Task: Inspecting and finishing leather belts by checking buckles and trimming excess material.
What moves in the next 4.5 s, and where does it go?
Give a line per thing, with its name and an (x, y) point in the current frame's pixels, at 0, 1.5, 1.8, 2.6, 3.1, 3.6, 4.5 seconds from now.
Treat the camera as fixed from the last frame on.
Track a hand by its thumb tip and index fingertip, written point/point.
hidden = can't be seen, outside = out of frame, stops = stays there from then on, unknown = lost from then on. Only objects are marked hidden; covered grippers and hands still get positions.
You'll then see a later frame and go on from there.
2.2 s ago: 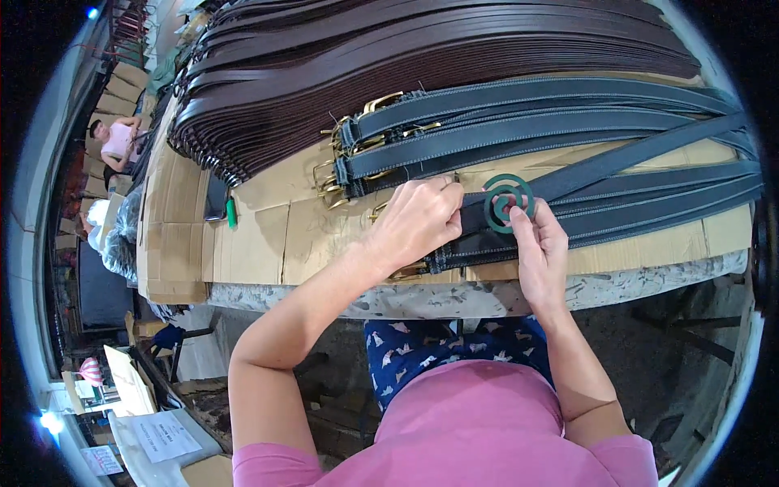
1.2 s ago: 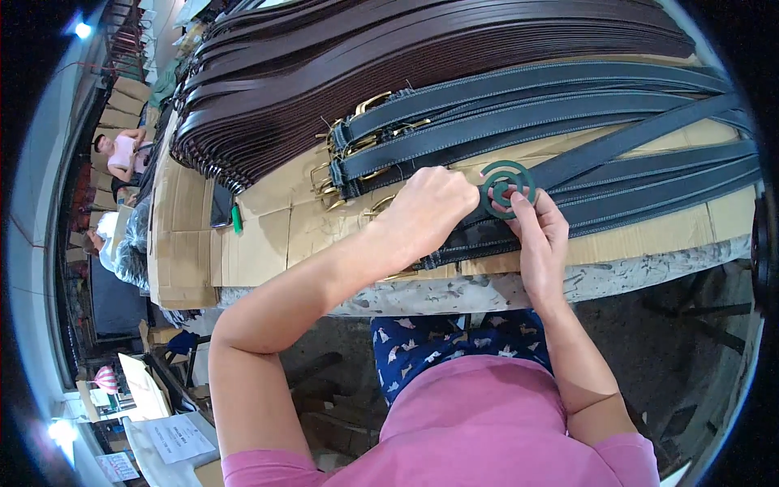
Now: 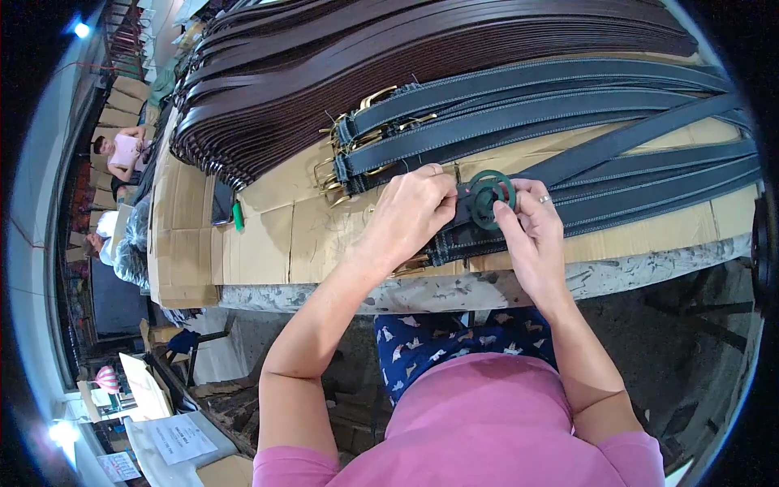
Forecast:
green spiral incense coil: (491, 200) (563, 169) stops
black leather belt with brass buckle: (577, 159) (600, 149) (600, 149) (603, 147) stops
left hand: (449, 203)/(448, 196) (451, 192)/(456, 181) (463, 193)/(464, 187) (477, 187)/(467, 189) (471, 190)/(470, 187) (465, 188)/(463, 184) (480, 199)/(474, 197)
right hand: (502, 206)/(501, 206) (573, 177)/(563, 179) (571, 179)/(561, 178) (573, 179)/(562, 181) (577, 177)/(564, 177) (575, 177)/(563, 177) (576, 182)/(565, 183)

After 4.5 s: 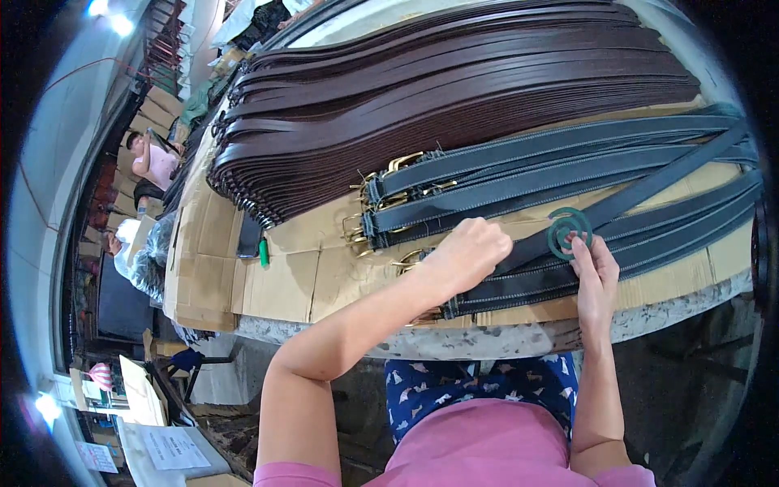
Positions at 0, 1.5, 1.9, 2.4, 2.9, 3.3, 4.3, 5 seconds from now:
green spiral incense coil: (568, 234) (725, 322) (697, 309) (690, 321) (678, 276) (549, 219) (517, 255) (518, 256)
black leather belt with brass buckle: (611, 208) (602, 209) (605, 204) (598, 208) (618, 197) (625, 195) (584, 221) (584, 222)
left hand: (492, 257)/(488, 255) (476, 254)/(476, 251) (475, 258)/(474, 255) (476, 258)/(474, 255) (474, 259)/(472, 255) (472, 260)/(468, 255) (466, 267)/(464, 257) (466, 266)/(465, 257)
right hand: (580, 241)/(570, 242) (727, 321)/(730, 304) (710, 316)/(713, 302) (706, 325)/(709, 309) (674, 293)/(670, 280) (561, 231)/(554, 242) (525, 261)/(528, 266) (524, 260)/(535, 271)

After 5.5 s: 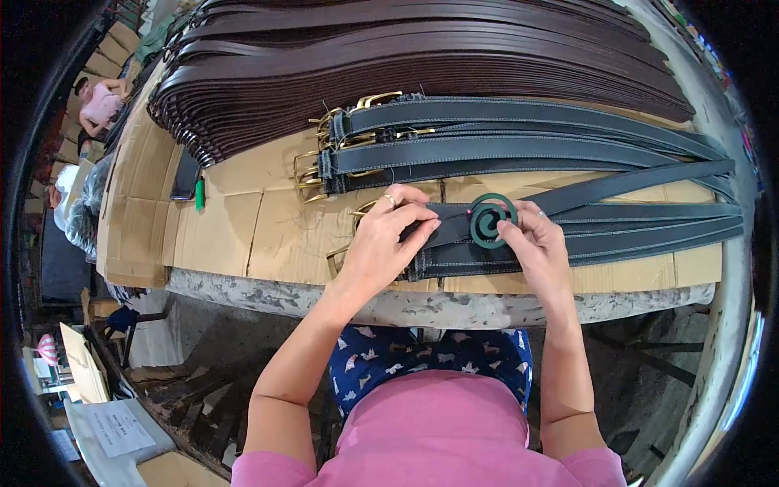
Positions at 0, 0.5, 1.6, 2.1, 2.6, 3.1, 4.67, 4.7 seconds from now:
green spiral incense coil: (493, 220) (492, 222) (510, 208) (510, 209) (636, 206) (664, 242) (662, 236) (662, 235)
black leather belt with brass buckle: (560, 198) (559, 199) (568, 197) (571, 198) (562, 200) (580, 191) (601, 187) (601, 186)
left hand: (434, 227)/(434, 217) (433, 227)/(433, 217) (419, 228)/(473, 208) (419, 234)/(460, 220) (438, 229)/(451, 214) (578, 176)/(576, 172) stops
right hand: (502, 227)/(503, 235) (501, 228)/(504, 237) (520, 215)/(509, 211) (519, 217)/(511, 219) (642, 213)/(633, 212) (666, 257)/(657, 237) stops

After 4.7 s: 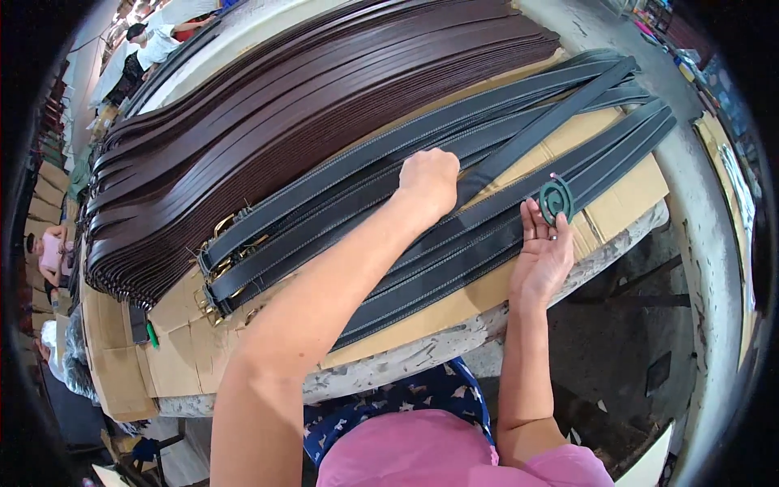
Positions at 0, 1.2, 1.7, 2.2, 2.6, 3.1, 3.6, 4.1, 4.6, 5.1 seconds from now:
green spiral incense coil: (556, 201) (476, 177) (458, 197) (458, 200) (455, 201) (462, 195) (460, 198) (465, 191) (474, 179) (474, 176)
black leather belt with brass buckle: (465, 187) (442, 209) (439, 211) (437, 223) (433, 224) (424, 223) (424, 223) (427, 220) (440, 212) (443, 209)
left hand: (438, 195)/(438, 186) (425, 200)/(425, 194) (427, 202)/(427, 196) (427, 202)/(427, 194) (427, 203)/(426, 195) (393, 195)/(392, 194) (388, 299)/(405, 296) (393, 242)/(405, 224) (415, 227)/(424, 211) (423, 207)/(421, 202)
right hand: (565, 218)/(552, 206) (489, 174)/(479, 180) (470, 194)/(470, 199) (466, 198)/(477, 208) (465, 200)/(476, 210) (471, 194)/(468, 202) (470, 196)/(469, 203) (476, 192)/(469, 199) (490, 177)/(478, 180) (491, 173)/(481, 175)

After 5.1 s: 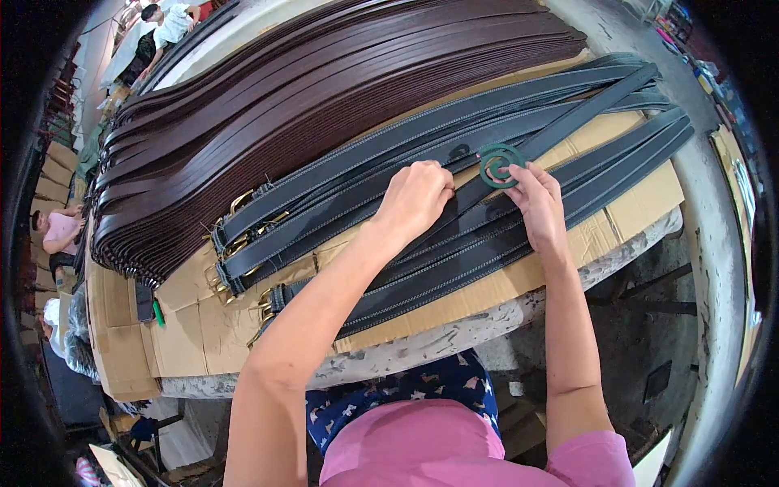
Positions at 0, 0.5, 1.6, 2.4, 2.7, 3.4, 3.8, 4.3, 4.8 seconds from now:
green spiral incense coil: (500, 166) (501, 166) (504, 166) (505, 165) (496, 187) (484, 191) (484, 190) (491, 182) (497, 170)
left hand: (449, 193)/(446, 188) (448, 189)/(447, 187) (459, 188)/(458, 183) (457, 193)/(456, 191) (448, 190)/(446, 186) (449, 190)/(447, 186) (446, 193)/(447, 189) (448, 192)/(449, 183) (421, 238)/(422, 224)
right hand: (518, 164)/(507, 166) (514, 166)/(508, 171) (521, 166)/(514, 164) (520, 171)/(512, 168) (505, 184)/(503, 192) (494, 189)/(504, 197) (495, 189)/(499, 197) (500, 181)/(501, 192) (509, 172)/(500, 181)

